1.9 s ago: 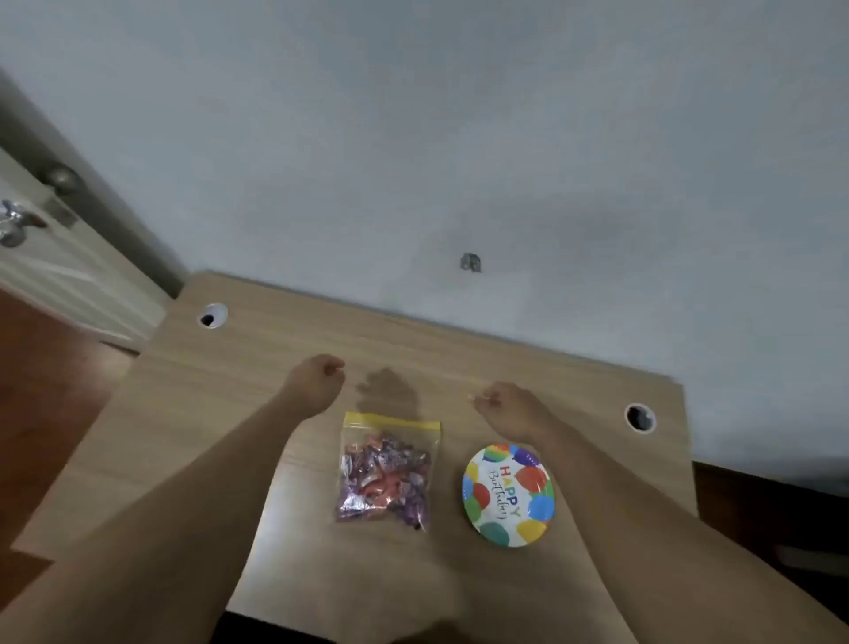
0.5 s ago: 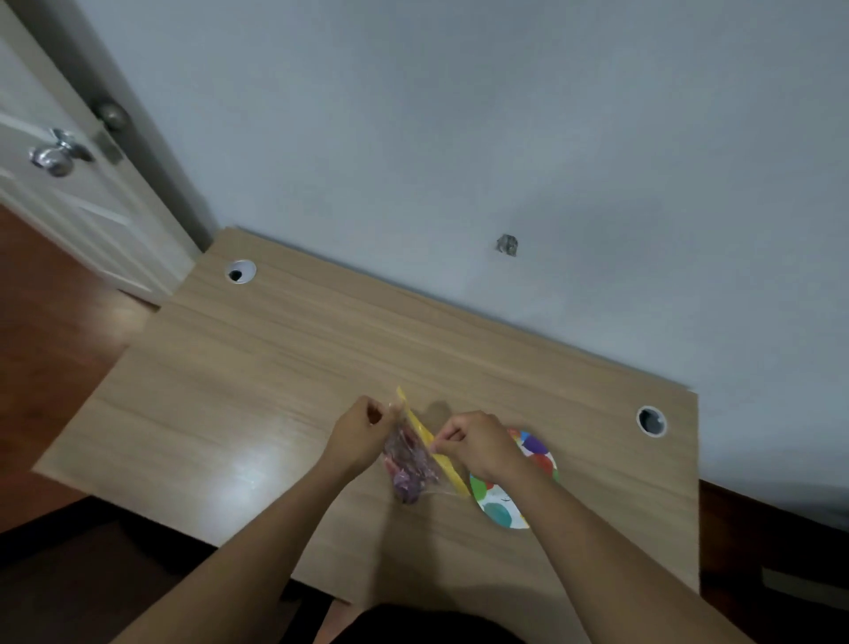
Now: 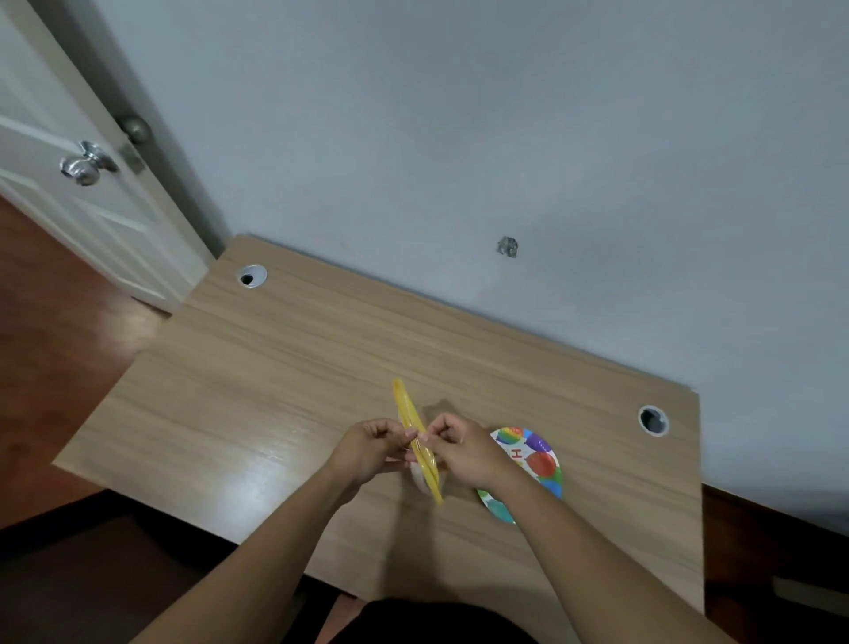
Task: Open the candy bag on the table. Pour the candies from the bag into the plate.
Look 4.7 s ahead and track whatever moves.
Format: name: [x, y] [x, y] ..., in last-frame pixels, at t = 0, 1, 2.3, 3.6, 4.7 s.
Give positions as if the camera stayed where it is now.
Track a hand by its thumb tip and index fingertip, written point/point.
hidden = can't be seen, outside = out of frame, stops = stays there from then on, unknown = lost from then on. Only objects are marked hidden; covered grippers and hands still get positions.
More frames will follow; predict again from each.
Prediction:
clear candy bag with yellow zip seal: [419, 449] [429, 432] [527, 453] [520, 550] [512, 553]
left hand: [414, 434]/[411, 441] [404, 419]/[399, 430] [489, 431]/[515, 433] [530, 511]/[521, 500] [524, 512]/[505, 534]
right hand: [422, 437]/[433, 445] [461, 415]/[468, 422] [610, 404]/[567, 418] [554, 536]/[544, 533] [550, 550]/[537, 546]

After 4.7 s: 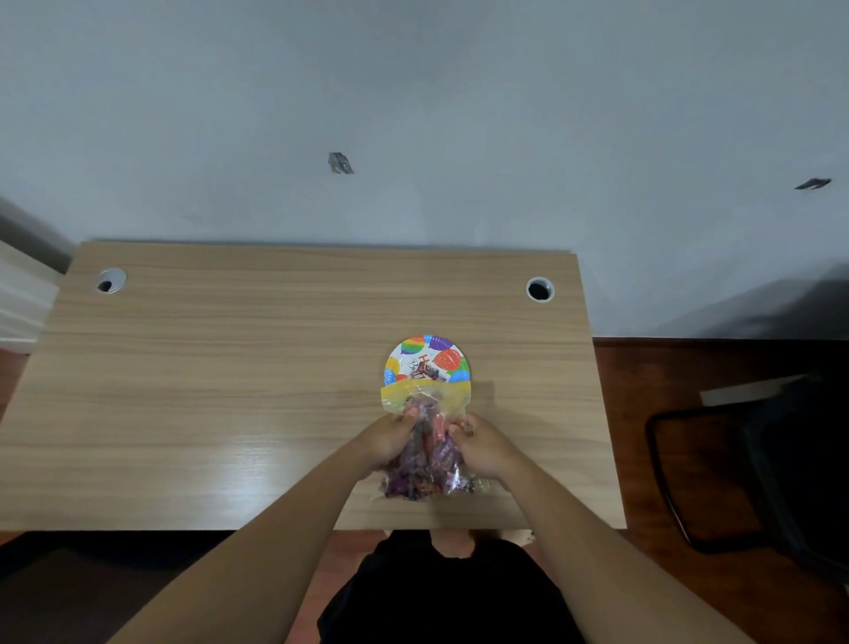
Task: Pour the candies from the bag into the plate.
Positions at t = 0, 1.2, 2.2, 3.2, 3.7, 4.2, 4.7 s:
clear candy bag with yellow zip seal: [427, 441] [426, 440] [427, 434] [421, 429] [421, 425] [421, 422] [374, 389]
left hand: [419, 400]/[418, 428] [413, 410]/[419, 435] [411, 408]/[413, 428] [404, 408]/[406, 427] [406, 412]/[407, 420] [404, 415]/[407, 416] [324, 376]/[327, 383]
right hand: [452, 424]/[444, 426] [454, 427]/[448, 435] [459, 428]/[461, 439] [454, 425]/[453, 433] [444, 421]/[450, 413] [445, 405]/[447, 413] [408, 384]/[403, 393]

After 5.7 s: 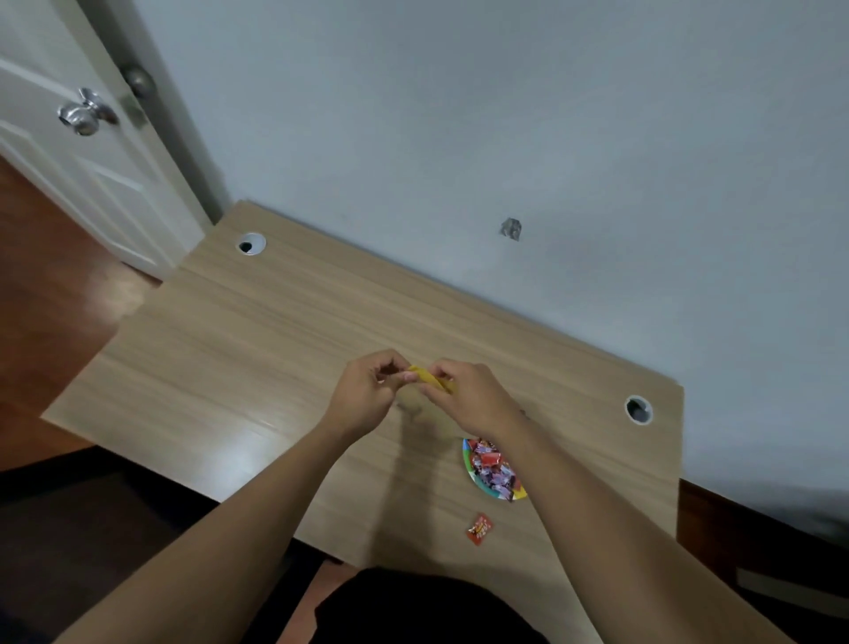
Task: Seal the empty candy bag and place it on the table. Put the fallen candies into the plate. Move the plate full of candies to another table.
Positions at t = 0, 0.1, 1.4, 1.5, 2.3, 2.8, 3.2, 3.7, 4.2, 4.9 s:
clear candy bag with yellow zip seal: [422, 392] [420, 387] [353, 374] [352, 375] [354, 386] [357, 368] stops
small red wrapped candy: [479, 528] [479, 528] [479, 528] [479, 528] [479, 528] [479, 528] [482, 528] [511, 516] hidden hidden
left hand: [412, 375]/[408, 380] [412, 370]/[410, 375] [297, 328]/[295, 334] [296, 329]/[294, 334] [298, 360]/[307, 363] [394, 403]/[401, 389] [455, 449]/[455, 442] [461, 450]/[463, 445] [464, 448]/[466, 443] [474, 456]/[469, 445]
right hand: [416, 385]/[430, 385] [414, 377]/[432, 381] [376, 373]/[395, 376] [375, 375]/[396, 379] [439, 411]/[434, 412] [487, 512]/[491, 504] [470, 548]/[487, 519] [502, 515]/[510, 517] [522, 446]/[532, 439] [537, 477]/[531, 473]

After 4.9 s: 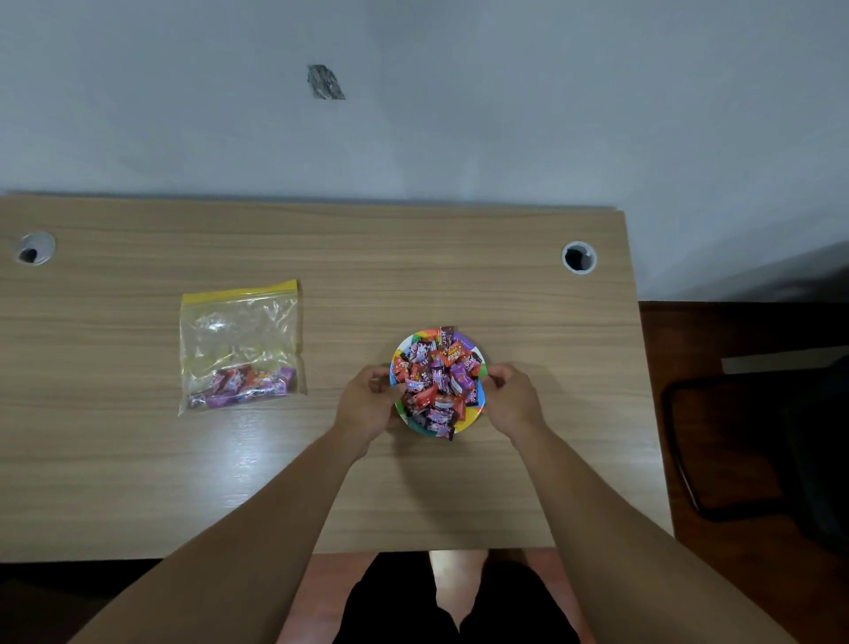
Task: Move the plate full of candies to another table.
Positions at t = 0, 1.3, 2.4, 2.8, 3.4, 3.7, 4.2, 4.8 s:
colorful birthday paper plate: [439, 381] [640, 502] outside outside outside outside outside outside
left hand: [405, 390]/[397, 379] [605, 513]/[602, 483] outside outside outside outside outside outside
right hand: [485, 380]/[479, 378] [740, 560]/[727, 557] outside outside outside outside outside outside

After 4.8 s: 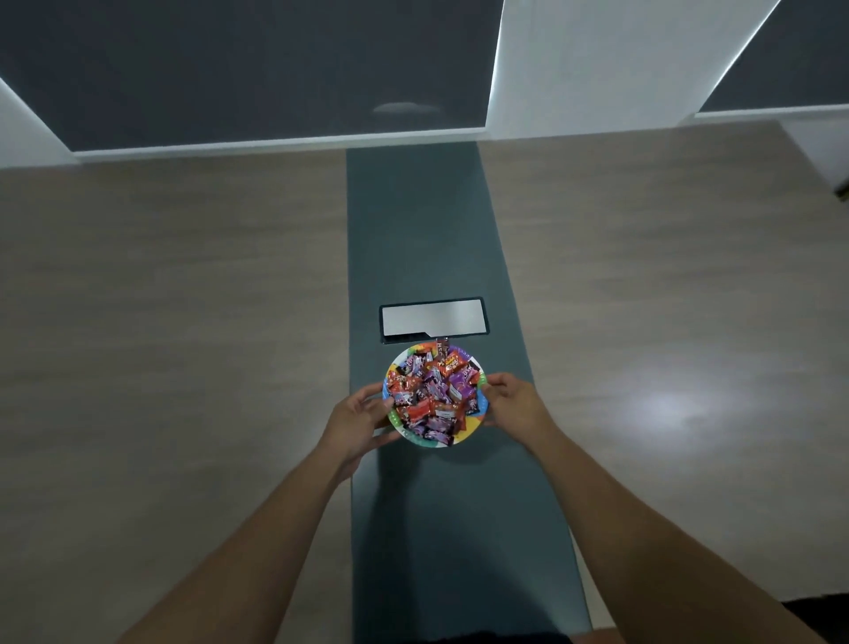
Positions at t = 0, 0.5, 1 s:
colorful birthday paper plate: [435, 394] [436, 346] [434, 331]
left hand: [393, 399]/[395, 390] [401, 345]/[403, 340] [404, 330]/[406, 327]
right hand: [482, 387]/[478, 391] [476, 339]/[473, 342] [472, 329]/[466, 329]

